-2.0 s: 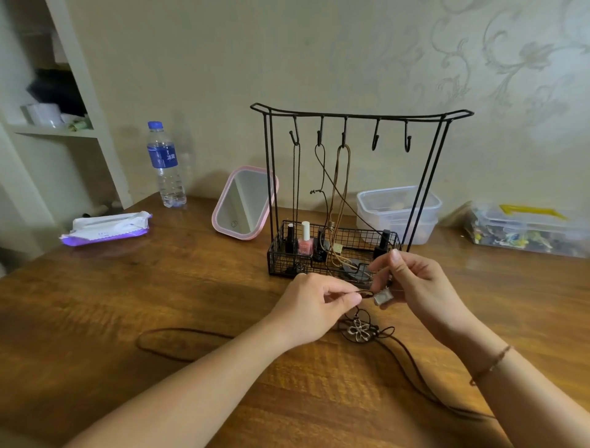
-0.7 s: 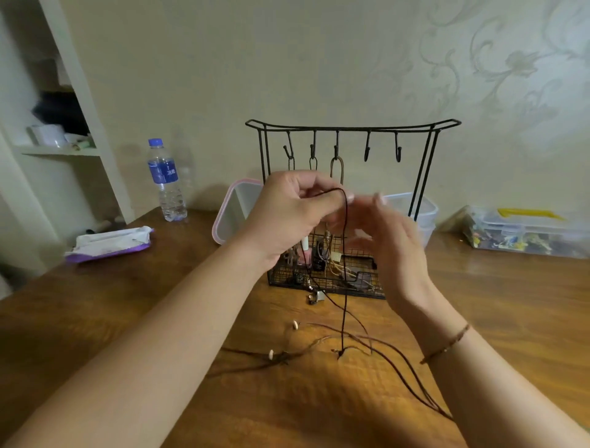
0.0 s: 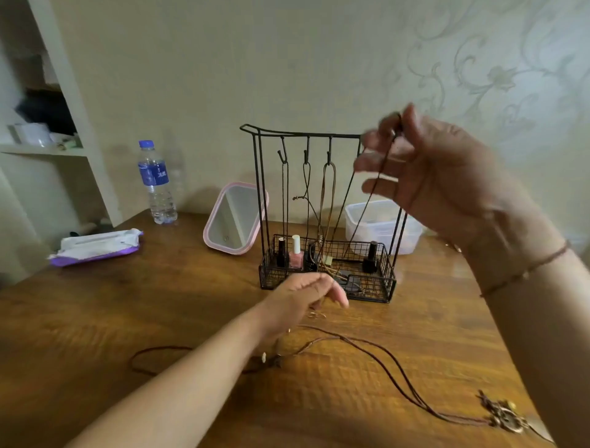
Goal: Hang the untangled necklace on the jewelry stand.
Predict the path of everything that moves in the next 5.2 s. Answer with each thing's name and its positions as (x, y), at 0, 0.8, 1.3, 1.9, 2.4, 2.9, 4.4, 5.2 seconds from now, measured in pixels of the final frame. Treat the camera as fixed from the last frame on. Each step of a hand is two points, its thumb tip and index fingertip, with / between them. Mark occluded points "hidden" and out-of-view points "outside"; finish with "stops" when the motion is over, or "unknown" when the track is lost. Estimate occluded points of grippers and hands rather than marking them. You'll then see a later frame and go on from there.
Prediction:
black cord necklace with flower pendant: (362, 212) (367, 275) (371, 252) (358, 221) (364, 230) (357, 244) (350, 208) (350, 208)
black cord necklace with square metal pendant: (313, 222) (313, 222) (313, 222) (313, 222) (313, 222) (313, 222) (304, 207) (300, 215)
left hand: (332, 278)/(344, 305) (374, 316)/(372, 343) (368, 306)/(367, 323) (329, 284)/(335, 278) (357, 218)/(354, 235) (357, 162)/(371, 176) (306, 197)/(296, 191) (296, 126)/(298, 124)
right hand: (402, 115)/(381, 135) (360, 175)/(358, 163) (373, 227)/(368, 257) (354, 195)/(350, 216) (351, 224)/(350, 245) (348, 300)/(361, 316) (320, 204)/(313, 195) (294, 259)/(297, 270)

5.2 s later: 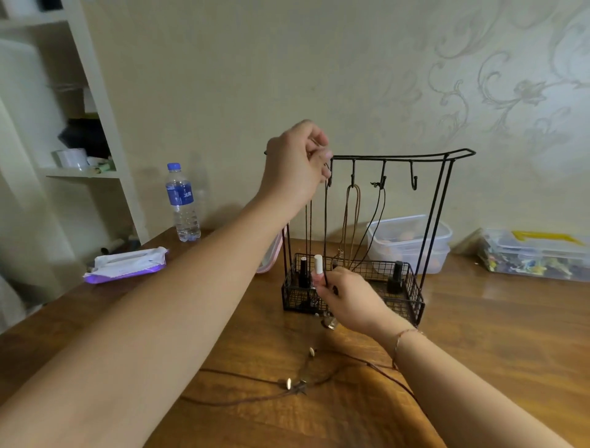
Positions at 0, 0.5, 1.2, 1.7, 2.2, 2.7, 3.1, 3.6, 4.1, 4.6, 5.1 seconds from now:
brown cord necklace with feather pendant: (346, 360) (346, 360) (346, 360) (346, 360) (346, 360) (346, 360) (346, 360) (346, 360) (311, 358) (379, 356) (506, 236)
black cord necklace with square metal pendant: (325, 240) (333, 225) (325, 233) (336, 225) (336, 228) (334, 224) (332, 224) (326, 229) (339, 230) stops
left hand: (320, 150)/(322, 149) (327, 164)/(333, 163) (314, 168)/(331, 176) (343, 163)/(349, 151) (335, 167)/(343, 157) (325, 149)/(332, 145) (327, 147)/(336, 140) (324, 174)/(338, 159) (331, 376)/(319, 337) (371, 339)/(378, 346) (431, 163)/(422, 169)
right hand: (317, 281)/(320, 292) (342, 233)/(331, 242) (317, 293)/(321, 281) (329, 186)/(327, 190) (339, 185)/(328, 197) (338, 179)/(329, 188) (338, 183)/(327, 191) (335, 230)/(330, 240) (320, 351)/(323, 329) (377, 338)/(377, 346) (464, 190)/(451, 208)

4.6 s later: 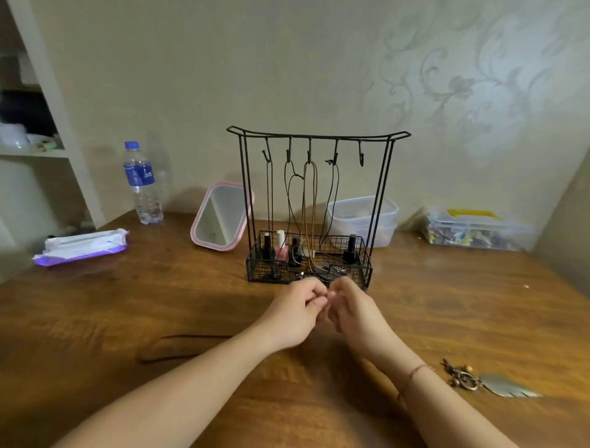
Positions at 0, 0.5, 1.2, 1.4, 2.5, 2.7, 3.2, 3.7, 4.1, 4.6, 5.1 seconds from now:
brown cord necklace with feather pendant: (327, 300) (407, 200) (362, 217) (358, 229) (355, 216) (357, 221) (362, 202) (357, 188) (362, 198) (353, 210) (353, 210)
left hand: (325, 296)/(330, 302) (374, 141)/(367, 147) (368, 193)/(366, 208) (372, 177)/(380, 188) (356, 187)/(364, 198) (358, 202)/(365, 214) (362, 195)/(369, 204) (357, 180)/(363, 189) (359, 195)/(368, 205) (279, 236)/(282, 237) (297, 237)/(298, 237)
right hand: (330, 295)/(329, 301) (399, 164)/(388, 179) (337, 230)/(331, 234) (344, 248)/(333, 267) (338, 243)/(334, 250) (347, 258)/(343, 259) (358, 170)/(354, 178) (366, 149)/(366, 161) (369, 170)/(364, 184) (327, 249)/(325, 252) (304, 278)/(311, 287)

